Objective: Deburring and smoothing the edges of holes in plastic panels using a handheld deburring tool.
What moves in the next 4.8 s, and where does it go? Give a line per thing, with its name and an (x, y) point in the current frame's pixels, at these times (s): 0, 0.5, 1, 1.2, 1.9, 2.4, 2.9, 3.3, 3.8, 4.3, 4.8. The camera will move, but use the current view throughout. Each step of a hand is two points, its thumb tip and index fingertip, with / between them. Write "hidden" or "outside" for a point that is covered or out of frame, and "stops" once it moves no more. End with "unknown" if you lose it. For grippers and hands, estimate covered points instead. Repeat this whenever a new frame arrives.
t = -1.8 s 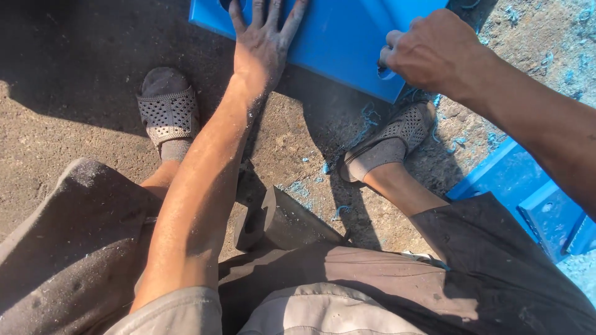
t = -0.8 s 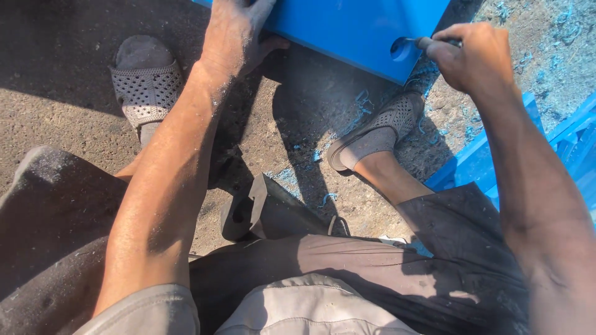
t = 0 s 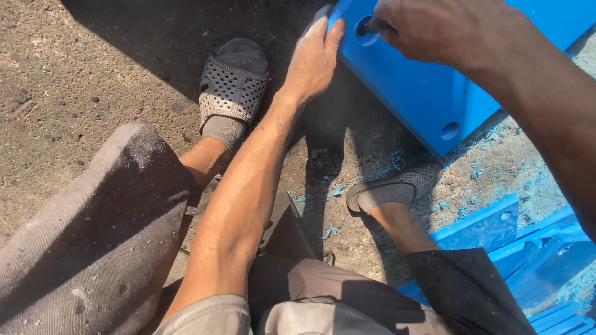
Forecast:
handheld deburring tool: (377, 25) (396, 22) (393, 15) (392, 12) (436, 160) (530, 168) (487, 149) (479, 118) (464, 139) (485, 156) (530, 200)
blue plastic panel with corner holes: (447, 79) (442, 81) (470, 47) (438, 70) (461, 74) (450, 81) (437, 78) (444, 87) (451, 95) (437, 69) (423, 44)
left hand: (339, 24)/(334, 32) (337, 26)/(331, 42) (336, 23)/(333, 41) (343, 23)/(339, 31) (397, 106)/(397, 60) (404, 161)/(447, 113) (398, 76)/(451, 74) (411, 70)/(468, 61) (401, 71)/(459, 54) unknown
right hand: (388, 35)/(397, 29) (401, 41)/(407, 27) (364, 40)/(364, 39) (396, 21)/(404, 12) (422, 161)/(433, 162) (512, 163)/(508, 164) (491, 160)/(498, 152) (502, 117)/(493, 114) (469, 154)/(466, 141) (493, 153)/(492, 146) (526, 208)/(530, 193)

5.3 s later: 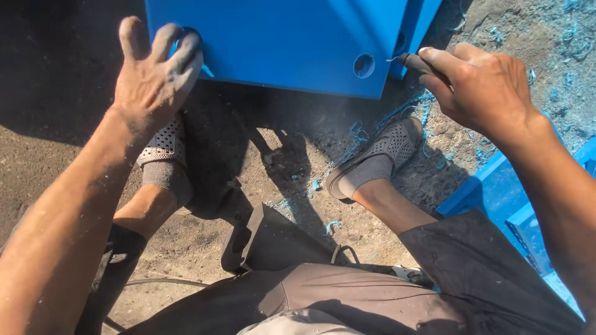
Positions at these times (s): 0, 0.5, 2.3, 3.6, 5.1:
handheld deburring tool: (421, 65) (347, 56) (342, 49) (411, 105) (376, 131)
blue plastic panel with corner holes: (279, 42) (316, 47) (327, 34) outside outside
left hand: (186, 75)/(196, 57) (285, 45)/(308, 10) (271, 32)/(290, 9) outside outside
right hand: (424, 81)/(427, 52) (370, 55)/(362, 40) (344, 56)/(351, 42) (388, 104)/(393, 105) (360, 143)/(363, 126)

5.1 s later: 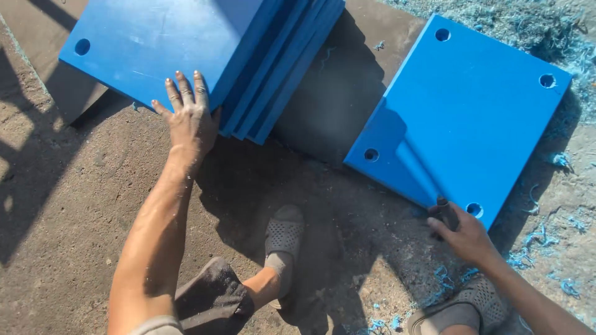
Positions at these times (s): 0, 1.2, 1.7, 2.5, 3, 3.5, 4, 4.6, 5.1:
handheld deburring tool: (445, 214) (478, 193) (492, 181) (377, 157) (377, 176) (449, 158) (449, 212) (513, 155) (490, 184)
blue plastic panel with corner holes: (459, 119) (417, 147) (420, 146) (448, 139) (435, 142) (430, 140) (422, 150) (396, 146) (385, 144)
left hand: (218, 108)/(194, 72) (356, 148)/(354, 127) (357, 144)/(358, 126) (364, 179)/(358, 174) (365, 179)/(359, 182) (370, 187)/(364, 170) (346, 164)/(357, 153) (379, 215)/(407, 195) (363, 168)/(384, 140)
right hand: (430, 221)/(434, 210) (479, 202)/(480, 194) (485, 185)/(493, 179) (389, 153)/(387, 149) (384, 183)/(383, 175) (436, 181)/(443, 185) (435, 214)/(449, 218) (505, 166)/(523, 157) (476, 195)/(489, 185)

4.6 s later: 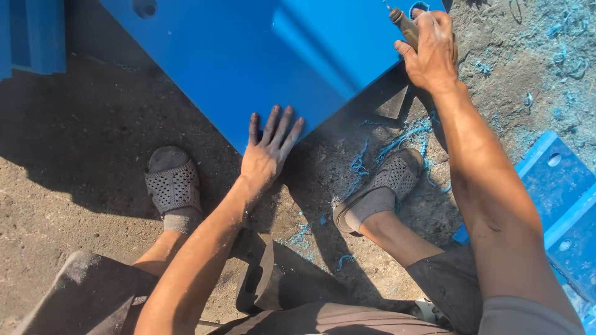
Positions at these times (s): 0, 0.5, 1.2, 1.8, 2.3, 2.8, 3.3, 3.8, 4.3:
handheld deburring tool: (406, 28) (381, 79) (368, 85) (365, 121) (420, 91) (349, 43) (358, 40) (376, 63) (394, 88)
blue plastic panel with corner holes: (270, 51) (252, 55) (252, 68) (250, 68) (229, 49) (210, 80) (218, 91) (224, 87) (217, 79)
left hand: (275, 146)/(296, 116) (238, 94)/(247, 47) (289, 106)/(283, 41) (296, 107)/(279, 37) (349, 132)/(345, 118) (277, 132)/(255, 69) (282, 133)/(259, 60) (248, 115)/(206, 71) (259, 131)/(271, 107)
right hand: (399, 46)/(417, 29) (367, 99)/(381, 80) (371, 91)/(374, 82) (364, 111)/(374, 105) (416, 97)/(425, 81) (360, 42)/(364, 35) (360, 51)/(374, 41) (435, 7)/outside (394, 95)/(402, 73)

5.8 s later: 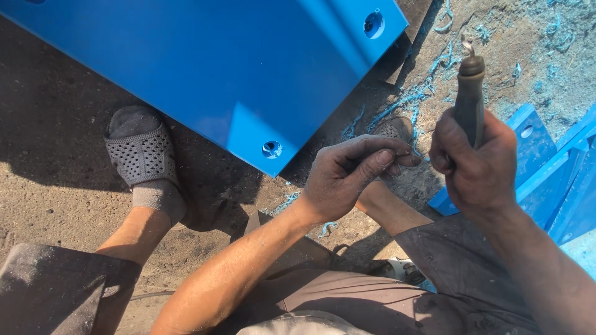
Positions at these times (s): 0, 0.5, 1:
handheld deburring tool: (470, 98) (521, 188) (541, 206)
left hand: (386, 162)/(404, 149) (452, 216)/(467, 213) (464, 230)/(479, 227)
right hand: (442, 127)/(440, 128) (485, 213)/(470, 198) (502, 233)/(484, 214)

